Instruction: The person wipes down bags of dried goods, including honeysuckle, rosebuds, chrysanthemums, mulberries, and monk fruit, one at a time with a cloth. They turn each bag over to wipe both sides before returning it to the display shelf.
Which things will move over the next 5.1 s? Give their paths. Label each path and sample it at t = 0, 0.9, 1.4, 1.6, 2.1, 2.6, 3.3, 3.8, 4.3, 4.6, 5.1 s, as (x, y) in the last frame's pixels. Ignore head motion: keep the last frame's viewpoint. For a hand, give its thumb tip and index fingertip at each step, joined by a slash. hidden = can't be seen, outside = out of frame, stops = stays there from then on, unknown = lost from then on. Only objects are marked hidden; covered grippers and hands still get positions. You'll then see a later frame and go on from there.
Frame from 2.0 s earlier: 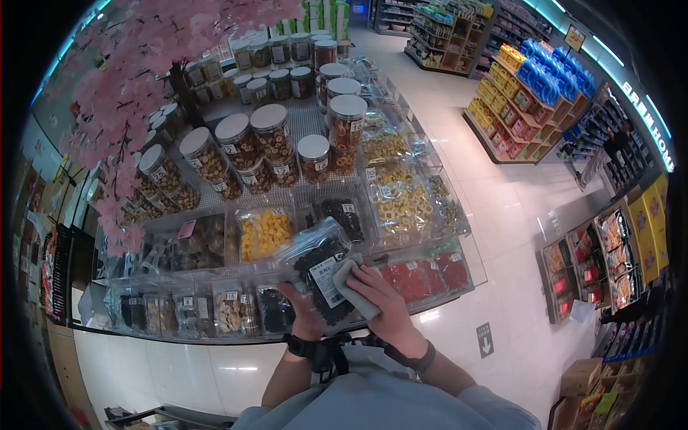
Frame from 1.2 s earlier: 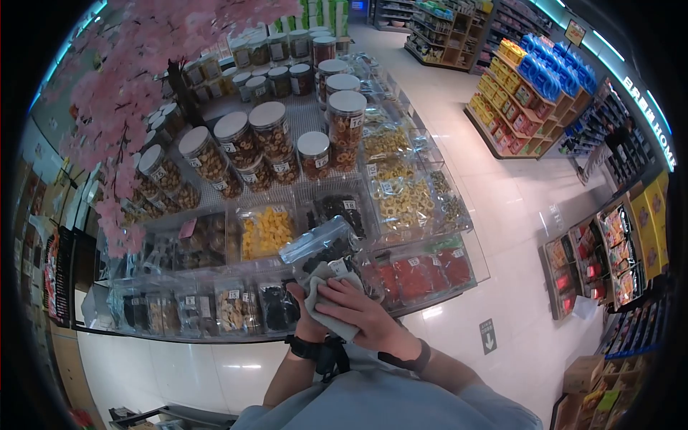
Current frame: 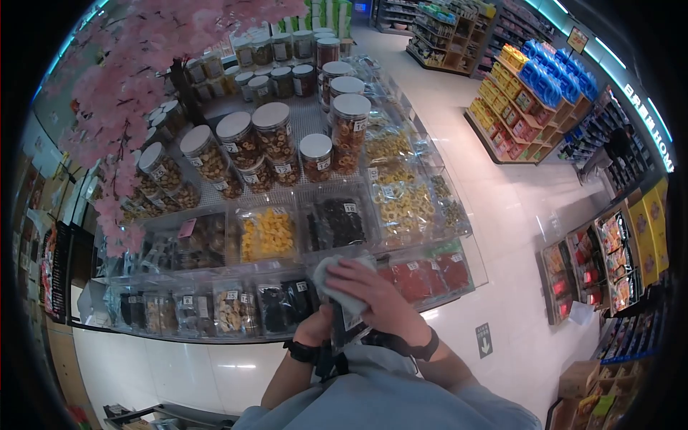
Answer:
grey cleaning cloth: (339, 283) (402, 275) (369, 272) (349, 283) (351, 268) (406, 255) (387, 225) (313, 243) (268, 242) (262, 261) (263, 298)
bag of black dried mulberries: (344, 306) (353, 251) (333, 251) (331, 246) (340, 255) (345, 246) (342, 221) (335, 220) stops
bag of yellow chrysanthemums: (267, 232) (267, 232) (267, 232) (267, 232) (267, 232) (267, 232) (267, 232) (267, 232) (260, 227) (238, 245) (238, 261)
left hand: (307, 303)/(348, 275) (292, 272)/(336, 255) (328, 275)/(330, 258) (320, 270)/(328, 259) (327, 268)/(338, 261) (328, 254)/(328, 246) (334, 220)/(319, 206) (277, 234)/(275, 217) (246, 243)/(239, 227) (215, 264)/(206, 245) (187, 298)/(197, 261)
right hand: (362, 298)/(336, 275) (386, 285)/(389, 265) (380, 291)/(375, 262) (363, 304)/(346, 279) (367, 286)/(344, 262) (407, 247)/(393, 234) (391, 218)/(386, 211) (323, 237)/(320, 228) (268, 240)/(268, 233) (261, 253)/(253, 248) (266, 287)/(255, 270)

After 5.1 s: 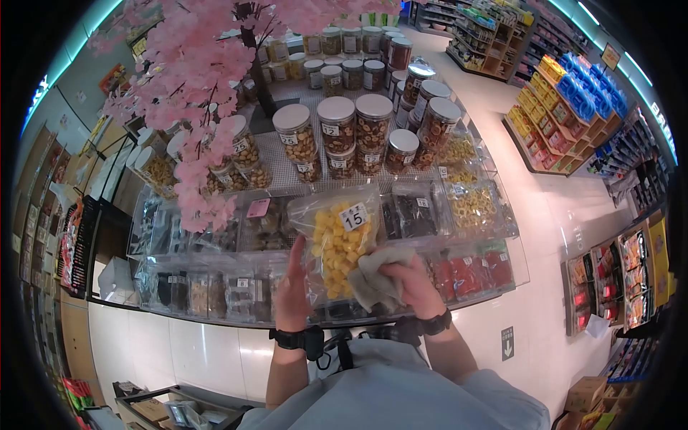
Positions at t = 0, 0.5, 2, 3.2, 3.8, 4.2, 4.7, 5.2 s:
grey cleaning cloth: (376, 278) (391, 282) (333, 308) (351, 265) (393, 269) (381, 278) (338, 297) (369, 274)
bag of yellow chrysanthemums: (339, 243) (332, 266) (343, 258) (348, 285) (348, 246) (321, 271) (316, 264) (313, 273)
left hand: (297, 279)/(301, 240) (300, 275)/(330, 256) (309, 285)/(334, 269) (340, 307)/(338, 266) (307, 269)/(329, 250) (304, 271)/(322, 248) (278, 273)/(306, 247) (275, 270)/(311, 245)
right hand: (381, 268)/(370, 251) (395, 285)/(391, 265) (361, 315)/(340, 295) (377, 288)/(343, 268) (381, 279)/(378, 259) (378, 273)/(373, 258) (354, 317)/(333, 304) (365, 306)/(347, 289)

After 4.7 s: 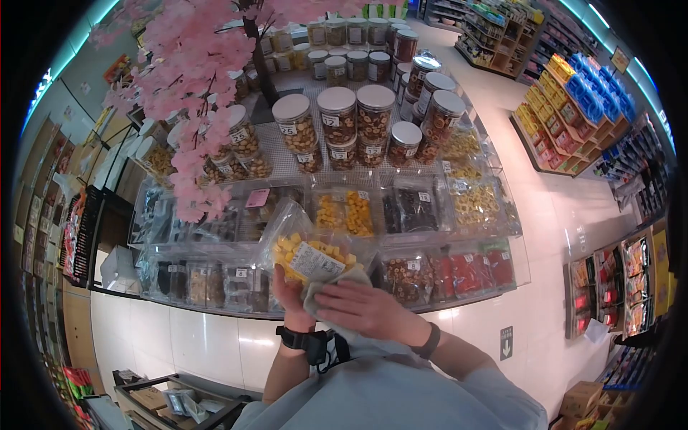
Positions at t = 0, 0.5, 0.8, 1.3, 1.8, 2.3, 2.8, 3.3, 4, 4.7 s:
grey cleaning cloth: (331, 291) (363, 269) (363, 269) (333, 308) (358, 258) (364, 252) (337, 275) (342, 274) (377, 259) (384, 240)
bag of yellow chrysanthemums: (312, 256) (309, 265) (314, 270) (321, 262) (330, 259) (340, 273) (344, 272) (349, 275) (340, 261) (344, 230)
left hand: (272, 265)/(301, 239) (269, 261)/(306, 237) (276, 264)/(312, 243) (278, 261)/(318, 242) (292, 261)/(334, 246) (343, 296)/(345, 258) (348, 298)/(348, 267) (350, 303)/(350, 270) (338, 267)/(337, 257) (337, 258)/(319, 234)
right hand: (347, 312)/(325, 298) (358, 301)/(339, 284) (362, 306)/(342, 292) (352, 321)/(327, 313) (366, 291)/(344, 268) (364, 278)/(353, 248) (362, 288)/(327, 274) (370, 289)/(333, 274) (370, 263)/(362, 247) (377, 243)/(377, 228)

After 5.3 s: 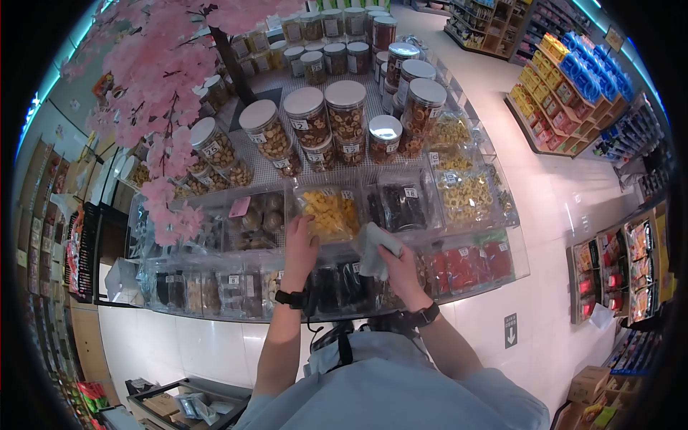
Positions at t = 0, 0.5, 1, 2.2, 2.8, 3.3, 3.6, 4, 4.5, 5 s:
grey cleaning cloth: (375, 249) (364, 283) (311, 286) (259, 227) (251, 288) (186, 303) (206, 287) (215, 292) (190, 308) (223, 304)
monk fruit pack with pink label: (256, 216) (256, 216) (256, 216) (243, 238) (224, 267) (224, 274) (215, 286) (209, 289) (216, 279) (217, 291)
left hand: (315, 235)/(308, 215) (315, 263)/(309, 251) (269, 272)/(260, 258) (216, 232)/(216, 222) (186, 264)/(217, 254) (185, 282)/(215, 270) (173, 280)/(214, 269) (180, 300)/(202, 265) (183, 296)/(208, 272) (185, 278)/(210, 270)
right hand: (379, 248)/(378, 231) (367, 283)/(362, 274) (307, 284)/(303, 274) (250, 227)/(250, 216) (252, 286)/(248, 268) (196, 321)/(184, 301) (210, 306)/(203, 281) (214, 309)/(210, 285) (195, 324)/(187, 306) (225, 314)/(217, 296)

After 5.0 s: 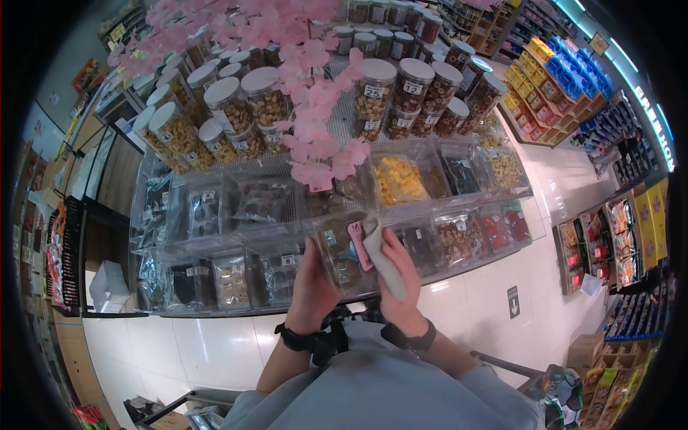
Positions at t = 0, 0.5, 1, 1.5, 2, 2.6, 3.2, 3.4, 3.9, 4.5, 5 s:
grey cleaning cloth: (383, 258) (393, 260) (386, 260) (383, 253) (380, 250) (356, 267) (383, 246) (388, 236) (395, 219) (362, 251) (402, 256)
monk fruit pack with pink label: (346, 253) (352, 245) (339, 257) (330, 250) (336, 254) (334, 256) (349, 247) (352, 252) (359, 258) (342, 249) (338, 269)
left hand: (308, 238)/(343, 225) (317, 248)/(338, 229) (325, 252)/(315, 226) (328, 248)/(303, 222) (292, 238)/(329, 226) (298, 240)/(334, 230) (326, 246)/(335, 228) (333, 250)/(328, 231) (335, 258)/(338, 242) (319, 252)/(320, 246) (307, 254)/(314, 247)
right hand: (378, 272)/(378, 248) (381, 269)/(386, 240) (385, 269)/(383, 244) (379, 268)/(375, 240) (379, 261)/(376, 236) (362, 277)/(356, 250) (378, 256)/(378, 232) (382, 245)/(381, 225) (403, 228)/(399, 214) (363, 271)/(353, 246) (397, 255)/(386, 235)

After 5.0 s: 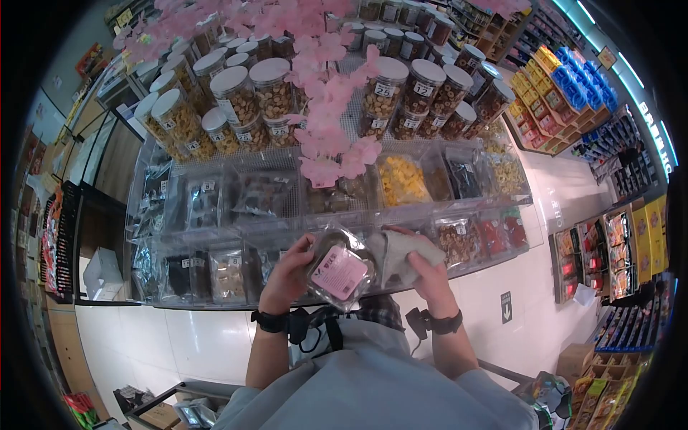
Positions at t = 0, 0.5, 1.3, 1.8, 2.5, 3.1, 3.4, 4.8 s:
grey cleaning cloth: (406, 258) (387, 265) (381, 236) (369, 201) (366, 219) (327, 251) (288, 218) (252, 301)
monk fruit pack with pink label: (341, 269) (337, 261) (341, 221) (331, 197) (331, 186) stops
clear bag of brown dried goods labeled 8: (264, 196) (264, 196) (264, 196) (264, 196) (264, 196) (264, 196) (264, 196) (237, 246)
left hand: (310, 252)/(318, 245) (306, 264)/(310, 230) (322, 232)/(308, 214) (328, 198)/(314, 181) (337, 223)/(328, 207) (286, 246)/(278, 233) (237, 226)/(234, 213) (174, 237)/(233, 230)
right hand: (402, 258)/(391, 236) (387, 259)/(372, 239) (381, 228)/(373, 216) (373, 183)/(361, 177) (376, 211)/(364, 206) (325, 237)/(317, 230) (289, 211)/(286, 203) (256, 299)/(248, 287)

